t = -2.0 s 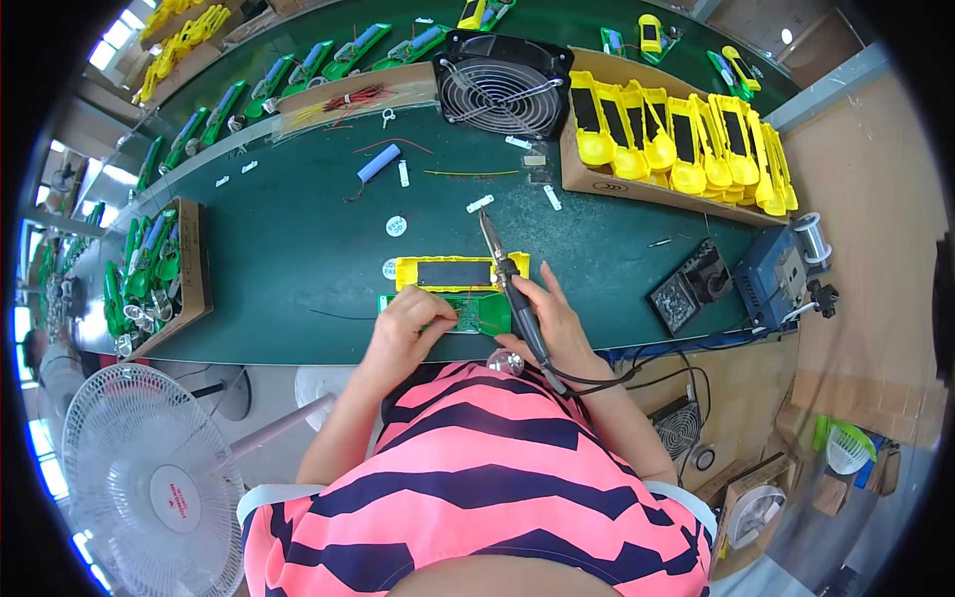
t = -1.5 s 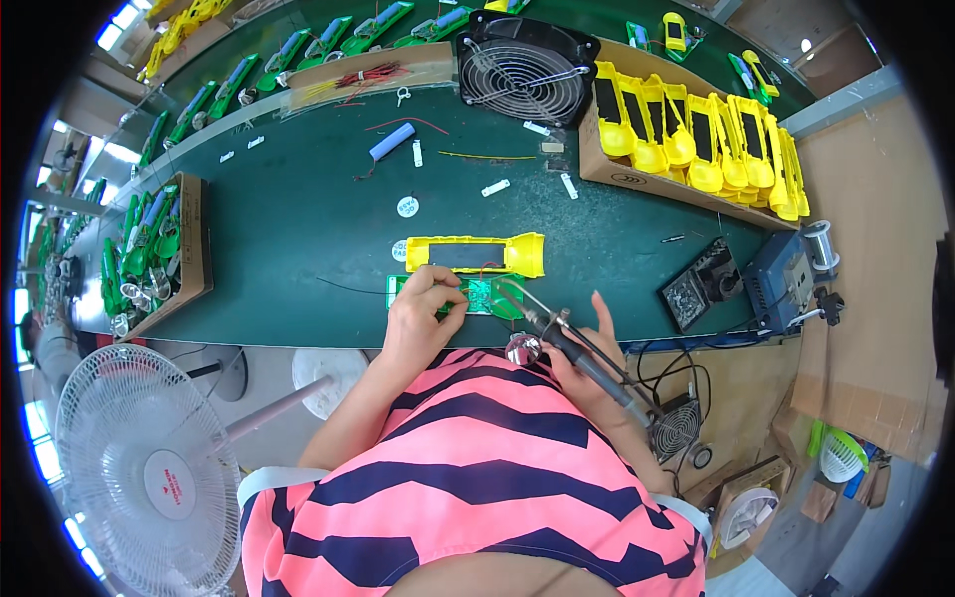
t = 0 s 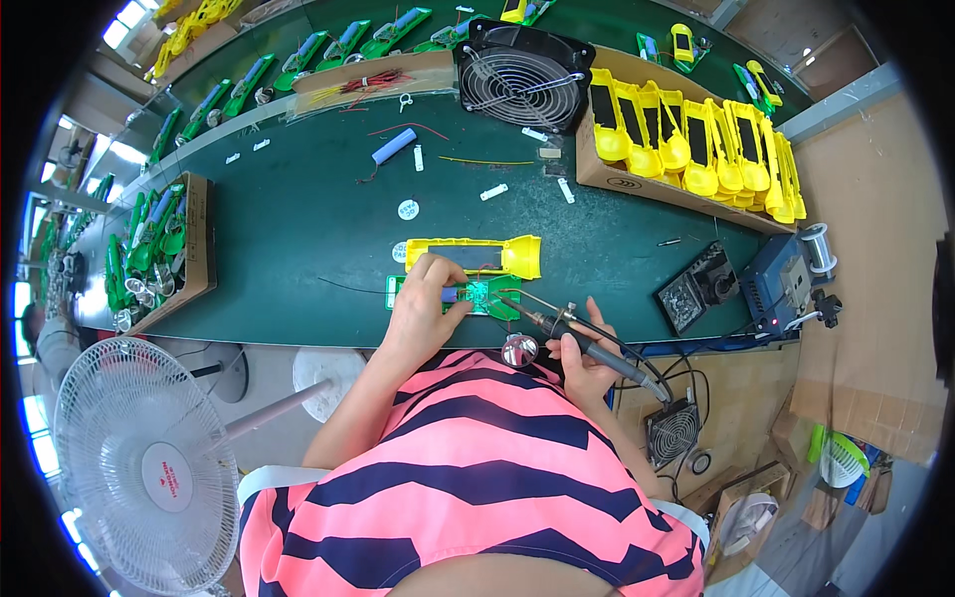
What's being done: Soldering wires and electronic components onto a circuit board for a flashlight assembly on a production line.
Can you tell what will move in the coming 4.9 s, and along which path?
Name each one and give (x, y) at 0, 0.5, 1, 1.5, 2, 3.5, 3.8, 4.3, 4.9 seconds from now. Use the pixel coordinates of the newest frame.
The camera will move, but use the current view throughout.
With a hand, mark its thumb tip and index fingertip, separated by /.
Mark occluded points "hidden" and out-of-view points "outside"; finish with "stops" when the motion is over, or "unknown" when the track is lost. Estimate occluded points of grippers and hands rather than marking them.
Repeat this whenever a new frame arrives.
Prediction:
soldering iron: (585, 343) (575, 348) (581, 347) (577, 347) (593, 339) (661, 328) (664, 328) (719, 270) (765, 185)
yellow flashlight shell with solar panel: (472, 257) (472, 257) (472, 257) (472, 257) (472, 257) outside (445, 1) stops
green flashlight shell with circuit board: (466, 296) (461, 295) (465, 295) (464, 295) (464, 295) outside (460, 6) stops
green flashlight shell with circuit board: (395, 30) (395, 30) (395, 30) (395, 30) (395, 30) (395, 30) (400, 16) (406, 1) (435, 299)
left hand: (462, 302)/(456, 286) (414, 304)/(424, 283) (453, 322)/(464, 310) unknown
right hand: (559, 339)/(567, 322) (550, 343)/(558, 331) (555, 340)/(559, 323) (546, 337)/(553, 326) (567, 332)/(574, 317) (648, 323)/(664, 315) (651, 321)/(661, 315) (703, 265)/(722, 251) (747, 175)/(764, 150)

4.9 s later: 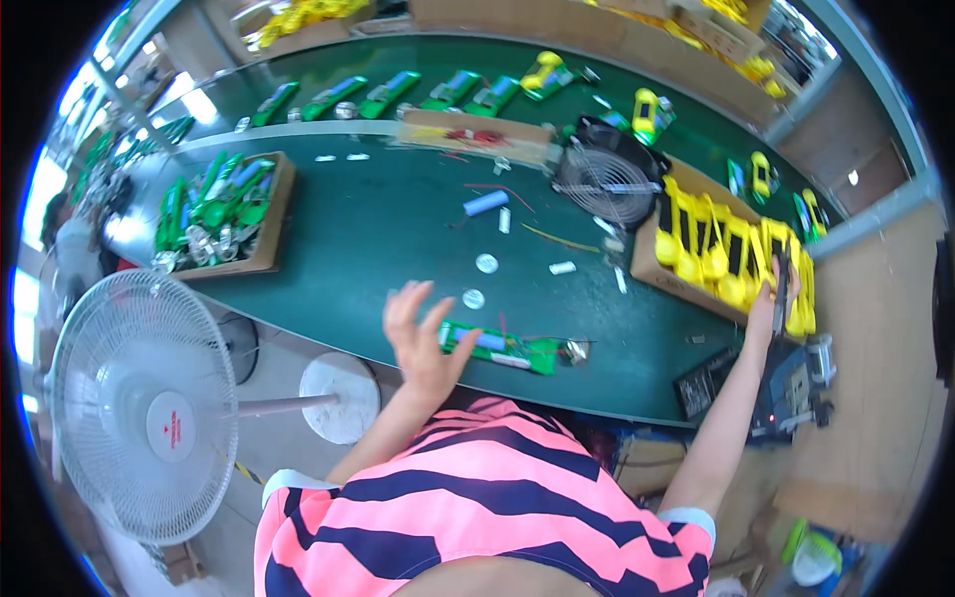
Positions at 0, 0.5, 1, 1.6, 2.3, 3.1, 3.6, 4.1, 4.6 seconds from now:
soldering iron: (780, 296) (614, 381) (598, 382) (589, 361) (614, 377) (608, 387) (607, 386) (590, 379) (612, 362)
yellow flashlight shell with solar panel: (776, 266) (595, 326) (544, 352) (534, 355) (539, 356) (539, 357) (542, 357) (509, 343) (505, 342)
green flashlight shell with circuit board: (497, 346) (489, 359) (515, 370) stops
left hand: (472, 335)/(449, 315) (534, 362)/(549, 351) (499, 334)/(500, 329) (488, 340)/(491, 340) (486, 339)/(490, 341) (494, 338)/(494, 334) (499, 366)/(499, 358) (512, 356)/(519, 353) (508, 351)/(513, 350)
right hand: (767, 285)/(784, 265) (607, 381)/(620, 365) (578, 389)/(595, 365) (576, 356)/(576, 353) (595, 374)/(603, 360) (581, 396)/(609, 365) (580, 395)/(607, 365) (568, 380)/(584, 354) (592, 361)/(593, 352)

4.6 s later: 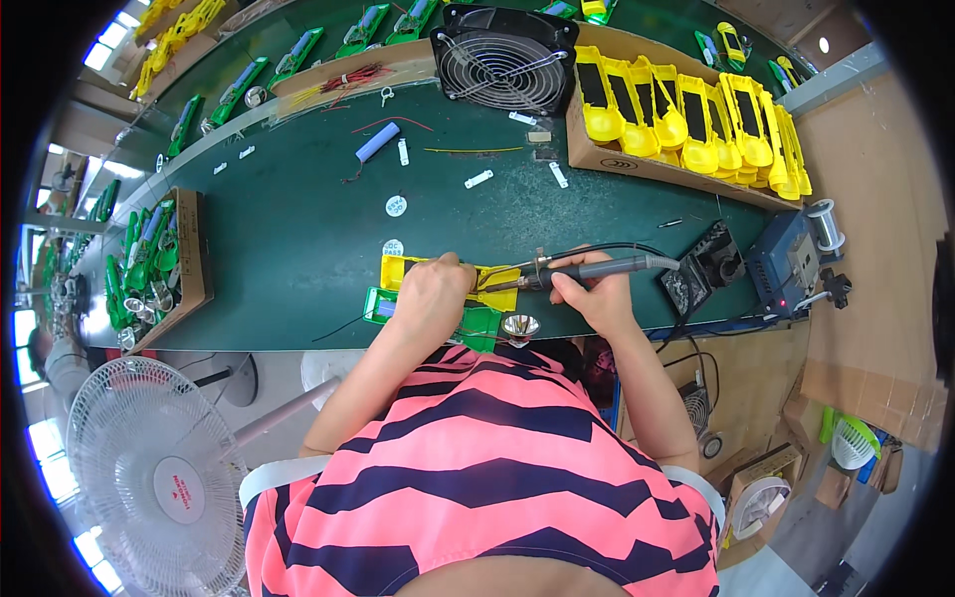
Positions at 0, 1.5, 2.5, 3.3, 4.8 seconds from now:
soldering iron: (575, 273) (525, 303) (579, 333) (595, 329) (588, 333)
yellow flashlight shell with solar panel: (452, 279) (460, 267) (468, 249) stops
green flashlight shell with circuit board: (437, 318) (457, 311) (467, 293) stops
left hand: (455, 289)/(462, 287) (435, 303)/(430, 287) (467, 302)/(464, 296) (465, 298)/(463, 295) (465, 317)/(472, 306)
right hand: (550, 278)/(550, 266) (501, 340)/(515, 277) (562, 327)/(570, 313) (571, 326)/(579, 306) (566, 328)/(572, 316)

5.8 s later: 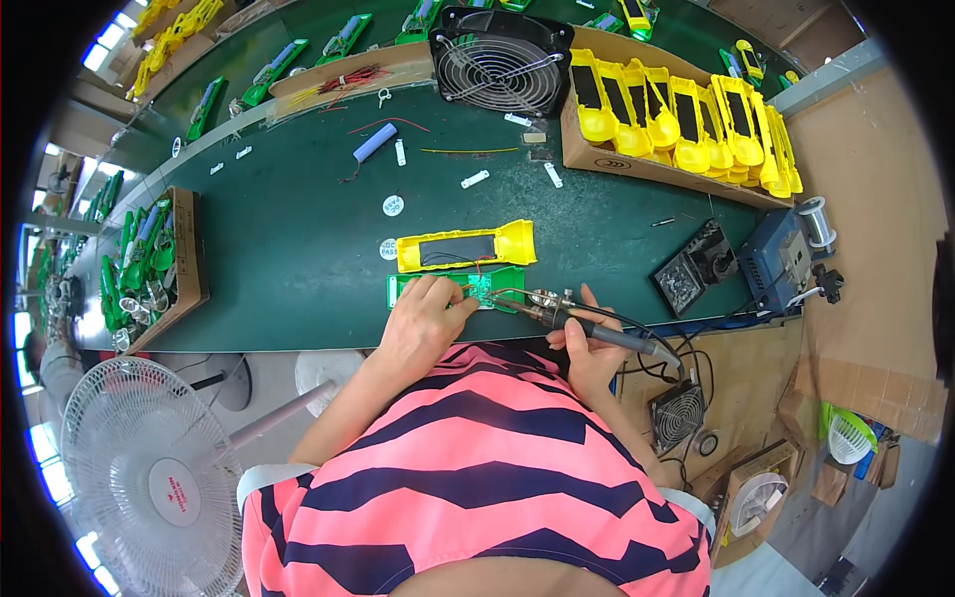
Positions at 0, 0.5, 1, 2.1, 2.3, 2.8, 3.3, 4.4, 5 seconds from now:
soldering iron: (585, 327) (584, 330) (593, 323) (680, 312) (668, 299) (679, 305) (705, 160) (576, 274) (560, 273)
yellow flashlight shell with solar panel: (464, 248) (464, 248) (464, 248) (423, 95) outside (437, 1) stops
green flashlight shell with circuit board: (464, 288) (465, 288) (465, 288) (452, 117) outside (453, 3) stops
yellow flashlight shell with solar panel: hidden hidden hidden hidden hidden (742, 114) (743, 122) (512, 281) (494, 273)
green flashlight shell with circuit board: (421, 18) (421, 18) (421, 18) (421, 18) (421, 18) (455, 24) (483, 204) (447, 315) (447, 315)
right hand: (563, 323)/(569, 309) (557, 325)/(565, 307) (571, 318)/(579, 303) (661, 297)/(669, 289) (657, 295)/(664, 289) (667, 291)/(675, 285) (691, 161)/(717, 129) (555, 276)/(566, 245) (541, 270)/(542, 263)

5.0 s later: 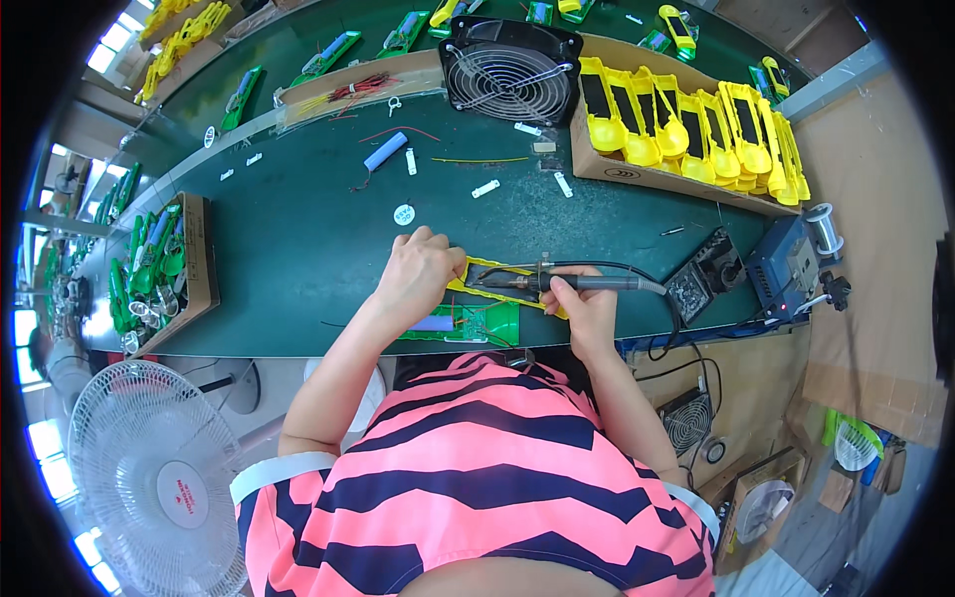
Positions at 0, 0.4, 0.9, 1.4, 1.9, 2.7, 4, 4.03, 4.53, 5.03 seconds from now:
soldering iron: (570, 282) (563, 281) (593, 286) (596, 309) (600, 305) (596, 302) (593, 280) (593, 280) (538, 312) (539, 305)
yellow flashlight shell with solar panel: (504, 282) (501, 281) (510, 283) (512, 286) (512, 285) (510, 283) (477, 280) (476, 280) (477, 277) (482, 268)
green flashlight shell with circuit board: (455, 322) (455, 322) (455, 322) (455, 322) (455, 322) (455, 322) (455, 322) (455, 322) (455, 322) (475, 309)
left hand: (447, 273)/(451, 273) (450, 273)/(453, 273) (449, 275)/(453, 274) (440, 284)/(450, 272) (440, 280)/(452, 273) (487, 310)/(494, 299) (485, 283)/(485, 283) (485, 283)/(485, 283) (478, 288)/(481, 286) (462, 298)/(458, 290)
right hand: (552, 279)/(552, 272) (543, 280)/(544, 273) (568, 287)/(570, 275) (564, 323)/(596, 285) (568, 322)/(596, 281) (564, 318)/(589, 276) (569, 284)/(570, 273) (569, 285)/(571, 274) (510, 345)/(538, 287) (513, 334)/(534, 277)

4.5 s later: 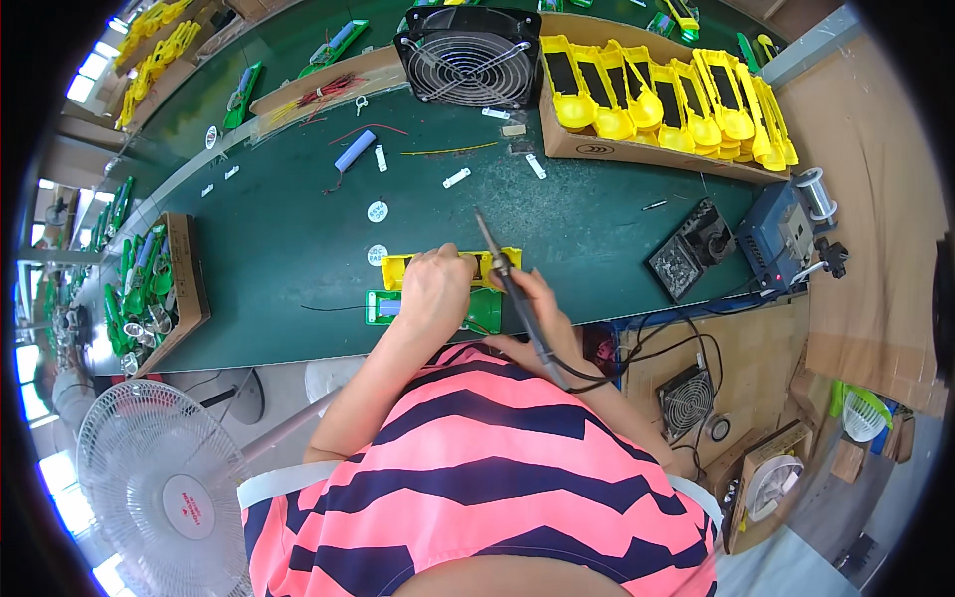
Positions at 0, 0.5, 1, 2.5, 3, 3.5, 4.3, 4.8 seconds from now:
soldering iron: (518, 298) (518, 291) (573, 325) (592, 318) (582, 322) (585, 320) (578, 315) (583, 309)
yellow flashlight shell with solar panel: (452, 269) (456, 259) (458, 245) stops
green flashlight shell with circuit board: (436, 309) (450, 301) (448, 288) stops
left hand: (456, 279)/(460, 277) (438, 291)/(434, 283) (450, 299)/(447, 293) (451, 292)/(448, 278) (437, 307)/(416, 310) (437, 315)/(450, 294) (448, 315)/(457, 298) (446, 311)/(457, 296)
right hand: (492, 334)/(514, 273) (495, 322)/(510, 263) (532, 324)/(539, 303) (564, 311)/(572, 296) (557, 320)/(569, 297) (556, 316)/(563, 301) (550, 310)/(554, 297) (556, 306)/(564, 290)

